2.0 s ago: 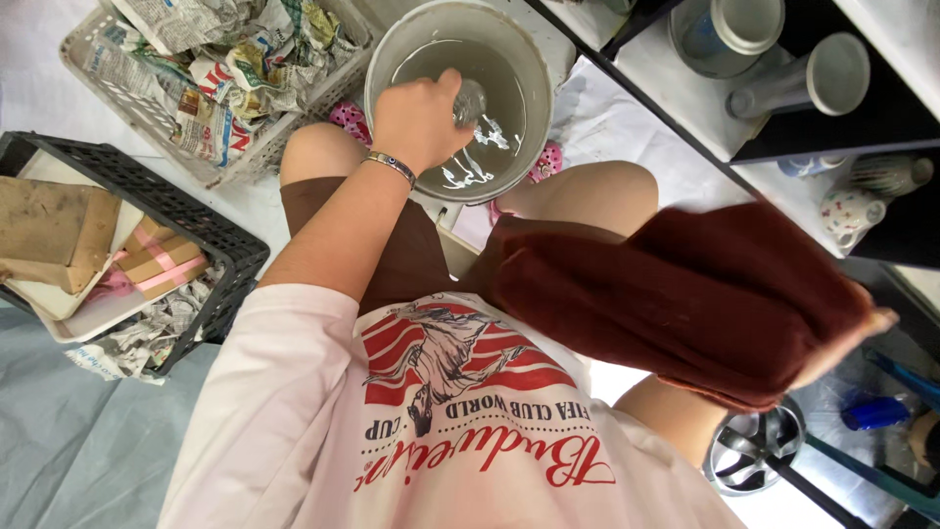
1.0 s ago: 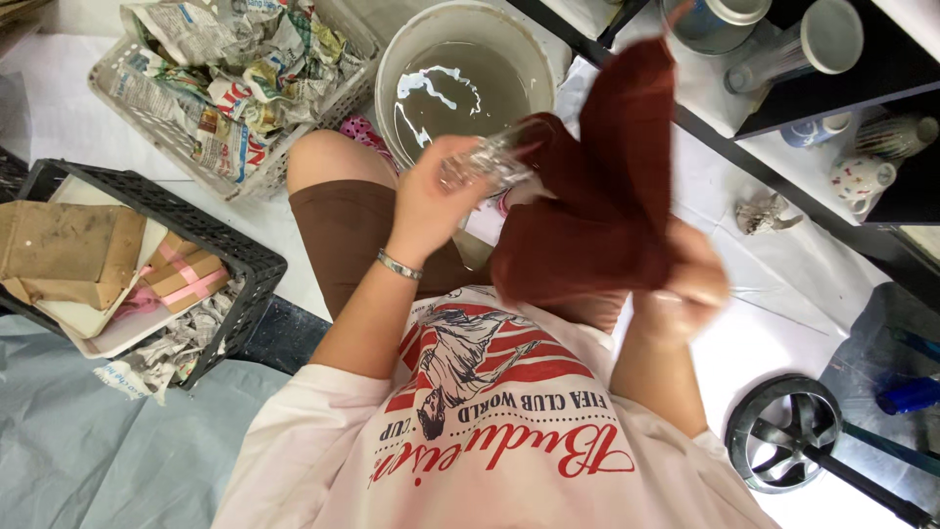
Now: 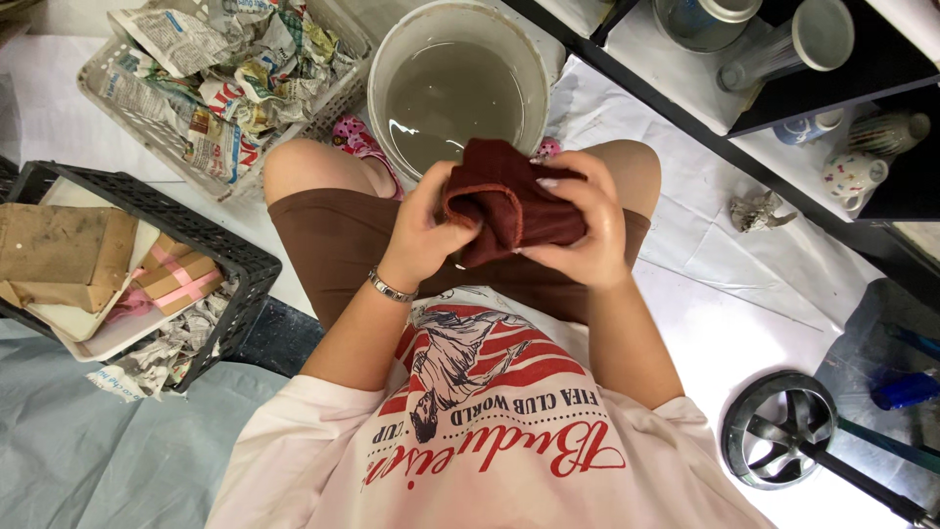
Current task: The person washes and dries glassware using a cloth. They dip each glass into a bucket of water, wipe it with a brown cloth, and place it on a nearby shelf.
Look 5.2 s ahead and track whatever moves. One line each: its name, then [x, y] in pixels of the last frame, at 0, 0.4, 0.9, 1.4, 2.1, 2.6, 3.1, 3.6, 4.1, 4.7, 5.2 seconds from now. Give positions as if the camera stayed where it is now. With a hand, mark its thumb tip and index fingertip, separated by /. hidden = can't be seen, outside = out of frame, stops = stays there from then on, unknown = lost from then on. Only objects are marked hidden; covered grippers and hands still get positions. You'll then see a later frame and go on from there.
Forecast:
brown cloth: [511, 203] [508, 185] [492, 275] [488, 236] [476, 232] [492, 239] [492, 242] [485, 251] [494, 242] [493, 209] [529, 218]
left hand: [475, 222]/[472, 168] [433, 191]/[424, 150] [490, 318]/[510, 202] [438, 224]/[456, 187] [430, 222]/[432, 183] [457, 212]/[448, 184] [435, 201]/[439, 175] [445, 217]/[440, 189] [500, 252]/[475, 190] [462, 155]/[461, 153] [534, 247]/[513, 183]
right hand: [511, 240]/[546, 177] [516, 231]/[542, 192] [517, 297]/[504, 252] [496, 253]/[587, 210] [524, 264]/[526, 235] [516, 258]/[514, 236] [539, 254]/[537, 234] [519, 292]/[512, 258] [512, 253]/[505, 225] [524, 249]/[519, 229] [562, 198]/[537, 185]

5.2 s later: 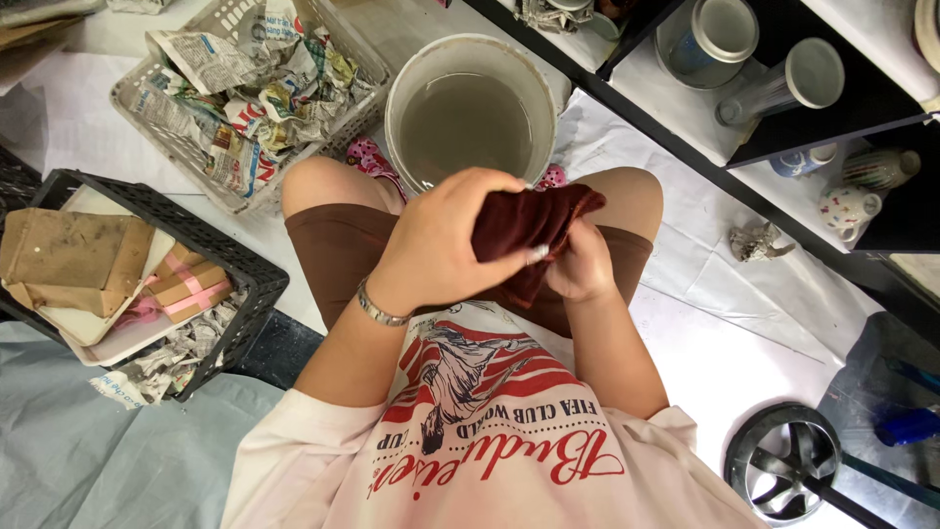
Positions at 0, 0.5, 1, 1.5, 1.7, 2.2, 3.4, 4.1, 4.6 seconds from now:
clear drinking glass: hidden hidden [502, 244] [509, 228] [500, 227] [495, 214] outside hidden hidden
brown cloth: [529, 228] [510, 215] [520, 209] [564, 208] [554, 211] hidden [383, 204] [369, 201] [372, 203]
left hand: [531, 248]/[513, 188] [476, 170]/[473, 178] [472, 190]/[477, 208] [519, 268]/[503, 190] [506, 251]/[488, 198] [450, 216]/[473, 186] [367, 200]/[364, 172] stops
right hand: [561, 213]/[539, 202] [520, 243]/[521, 223] [570, 206]/[556, 196] [586, 200]/[572, 190] [574, 198]/[562, 200] [500, 268]/[538, 170] outside outside outside

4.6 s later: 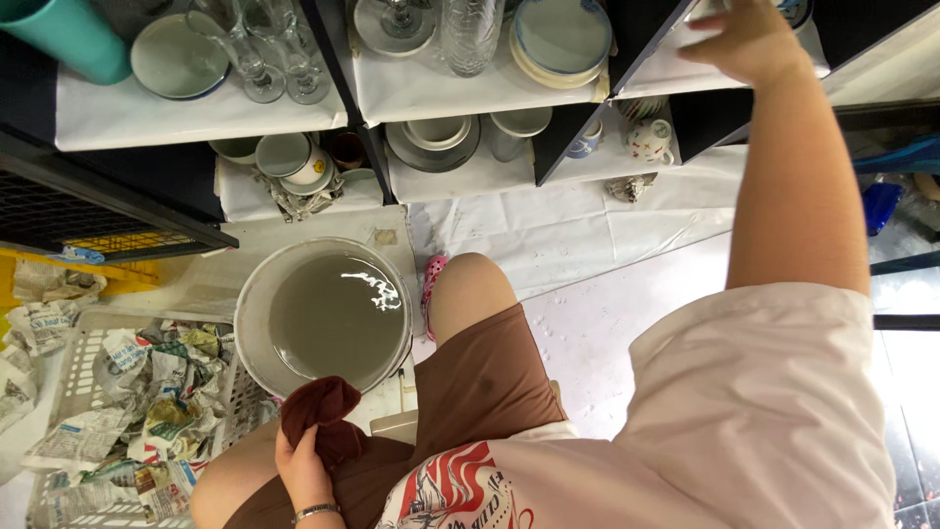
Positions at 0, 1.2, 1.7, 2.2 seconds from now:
brown cloth: [323, 419] [320, 415] [326, 411] [382, 403]
pale green ceramic dish: hidden hidden outside [435, 322]
left hand: [312, 426]/[299, 408] [312, 422]/[306, 400] [316, 420]/[306, 402] [359, 384]/[362, 370]
right hand: [685, 52]/outside [729, 27]/[724, 28] outside [452, 301]/[455, 307]

